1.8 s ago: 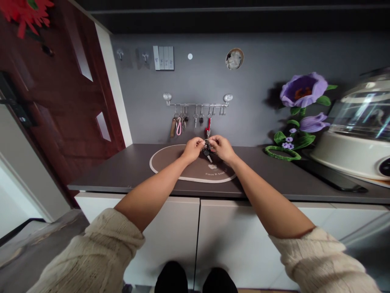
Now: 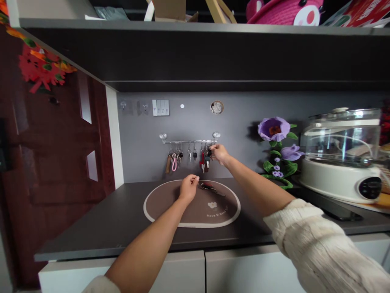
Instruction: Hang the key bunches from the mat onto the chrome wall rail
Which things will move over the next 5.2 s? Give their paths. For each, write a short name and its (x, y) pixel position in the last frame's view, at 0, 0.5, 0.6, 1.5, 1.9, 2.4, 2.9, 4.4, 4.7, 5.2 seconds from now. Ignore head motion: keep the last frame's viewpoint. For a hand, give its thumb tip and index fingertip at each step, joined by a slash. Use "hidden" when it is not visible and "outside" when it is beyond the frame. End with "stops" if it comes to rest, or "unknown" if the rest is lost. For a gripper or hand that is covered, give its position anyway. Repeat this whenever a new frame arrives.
key bunch with grey tag: (207, 187) (207, 187) (207, 187) (207, 187) (207, 187) (207, 187) (201, 187) (207, 179) (208, 174) (212, 161)
left hand: (198, 177)/(199, 180) (198, 177)/(198, 179) (198, 177)/(198, 178) (197, 177)/(198, 178) (195, 178)/(196, 179) (195, 183)/(196, 183) (196, 186)/(197, 184) (200, 183)/(202, 182) (203, 184)/(205, 183) (203, 184)/(205, 185)
right hand: (210, 148)/(211, 149) (209, 148)/(209, 148) (209, 149)/(209, 149) (210, 154)/(210, 153) (207, 160)/(206, 159) (205, 183)/(204, 182) (204, 184)/(202, 183) (208, 174)/(210, 176) (211, 170)/(212, 173) (216, 154)/(215, 155)

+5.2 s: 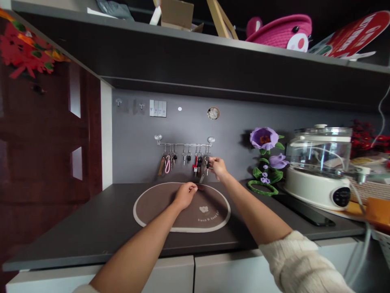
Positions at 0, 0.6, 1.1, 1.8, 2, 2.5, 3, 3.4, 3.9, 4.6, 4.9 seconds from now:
key bunch with red-brown tag: (202, 189) (202, 189) (202, 189) (202, 189) (202, 189) (202, 189) (195, 190) (198, 185) (200, 186) (211, 171) (214, 160)
left hand: (196, 188)/(198, 189) (195, 188)/(196, 189) (193, 187)/(195, 190) (189, 185)/(190, 186) (187, 185)/(189, 186) (187, 188)/(188, 189) (188, 190)/(188, 190) (188, 189)/(189, 189) (191, 188)/(192, 187) (201, 192)/(201, 194) (200, 192)/(200, 193)
right hand: (210, 159)/(209, 159) (210, 151)/(208, 153) (209, 155)/(208, 155) (208, 163)/(208, 164) (206, 169)/(205, 169) (196, 186)/(193, 183) (195, 188)/(193, 189) (195, 185)/(194, 186) (197, 179)/(199, 178) (210, 166)/(209, 168) (215, 155)/(214, 157)

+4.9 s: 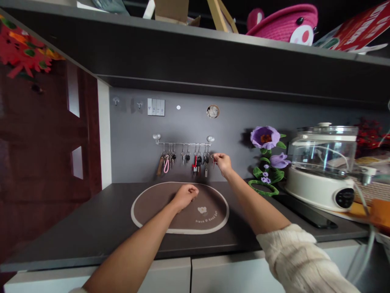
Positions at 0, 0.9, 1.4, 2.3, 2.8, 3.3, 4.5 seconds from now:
key bunch with brown strap: (160, 165) (160, 165) (160, 165) (160, 165) (160, 165) (165, 157) hidden
key bunch with red fob: (195, 164) (195, 164) (195, 164) (195, 164) (195, 164) (195, 161) (202, 152)
black key bunch with dark strap: (199, 161) (199, 161) (199, 161) (199, 161) (199, 161) (200, 159) (206, 151)
key bunch with grey tag: (206, 163) (206, 163) (206, 163) (206, 163) (206, 163) (204, 159) (208, 151)
key bunch with red-brown tag: (213, 160) (211, 159) (208, 159) (208, 159) (208, 159) (207, 158) (210, 150)
left hand: (198, 192)/(199, 193) (199, 189)/(197, 192) (191, 185)/(188, 179) (175, 216)/(160, 178) (166, 178)/(154, 164) (177, 158)/(168, 157) unknown
right hand: (214, 155)/(213, 156) (213, 153)/(210, 154) (210, 163)/(207, 162) (199, 211)/(211, 178) (205, 173)/(212, 163) (193, 160)/(209, 155) (202, 152)/(213, 148)

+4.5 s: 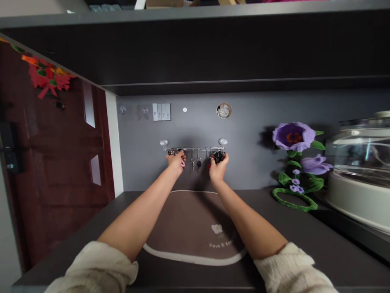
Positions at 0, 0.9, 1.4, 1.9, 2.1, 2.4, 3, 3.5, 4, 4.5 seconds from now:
key bunch with pink loop: hidden (178, 206) hidden hidden hidden hidden (151, 232) hidden hidden hidden
small silver keys: (193, 165) (193, 165) (194, 159) (196, 153) (189, 161) (192, 203) hidden hidden hidden hidden
black-headed key on ring: (199, 164) (199, 164) (200, 158) (201, 152) (194, 159) (196, 201) hidden hidden hidden hidden
key bunch with red fob: (214, 158) (209, 210) (205, 204) (205, 204) (205, 204) hidden hidden hidden hidden hidden
black key bunch with dark strap: (218, 156) (210, 204) (211, 209) (211, 209) (211, 209) hidden hidden hidden hidden hidden
key bunch with grey tag: (221, 156) (214, 206) (217, 215) (217, 215) (217, 215) hidden hidden hidden hidden hidden
key bunch with red-brown tag: (223, 155) (228, 217) (220, 216) (220, 216) (220, 216) hidden hidden hidden hidden hidden
right hand: (213, 157)/(226, 152) (213, 215)/(207, 193) unknown

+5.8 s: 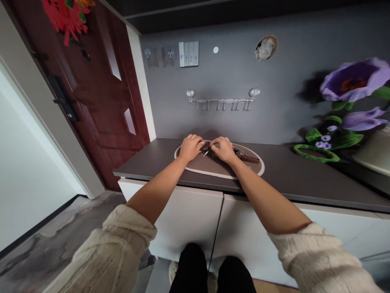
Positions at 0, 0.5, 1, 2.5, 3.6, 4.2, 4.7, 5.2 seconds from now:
key bunch with brown strap: hidden hidden (204, 143) (202, 144) (195, 120) stops
left hand: (203, 142)/(203, 143) (207, 145)/(208, 141) (200, 139)/(205, 139) (197, 133)/(199, 135) (186, 132)/(188, 135) (185, 132)/(188, 135) (190, 135)/(192, 136) (204, 148)/(203, 148)
right hand: (211, 145)/(210, 146) (212, 141)/(210, 143) (213, 139)/(211, 141) (208, 131)/(209, 134) (201, 109)/(199, 110) (202, 112)/(201, 113) (204, 122)/(203, 121) (210, 146)/(207, 145)

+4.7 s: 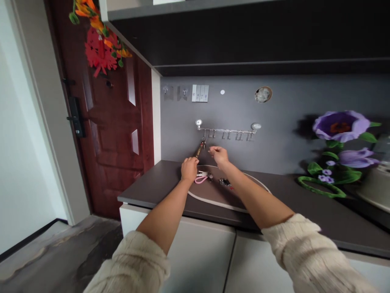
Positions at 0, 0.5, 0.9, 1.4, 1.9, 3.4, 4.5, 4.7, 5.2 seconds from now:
key bunch with pink loop: (201, 177) (209, 176) (209, 177) (206, 175) (208, 169) (211, 173) (207, 145) stops
left hand: (197, 161)/(198, 162) (210, 176)/(209, 175) (207, 177)/(207, 178) (206, 169)/(207, 171) (206, 164)/(208, 166) (206, 164)/(206, 168) (198, 161)/(200, 166) stops
right hand: (210, 149)/(209, 149) (215, 173)/(213, 172) (216, 173)/(213, 172) (216, 171)/(213, 171) (210, 168)/(209, 168) (219, 159)/(218, 161) (214, 136)/(212, 136) stops

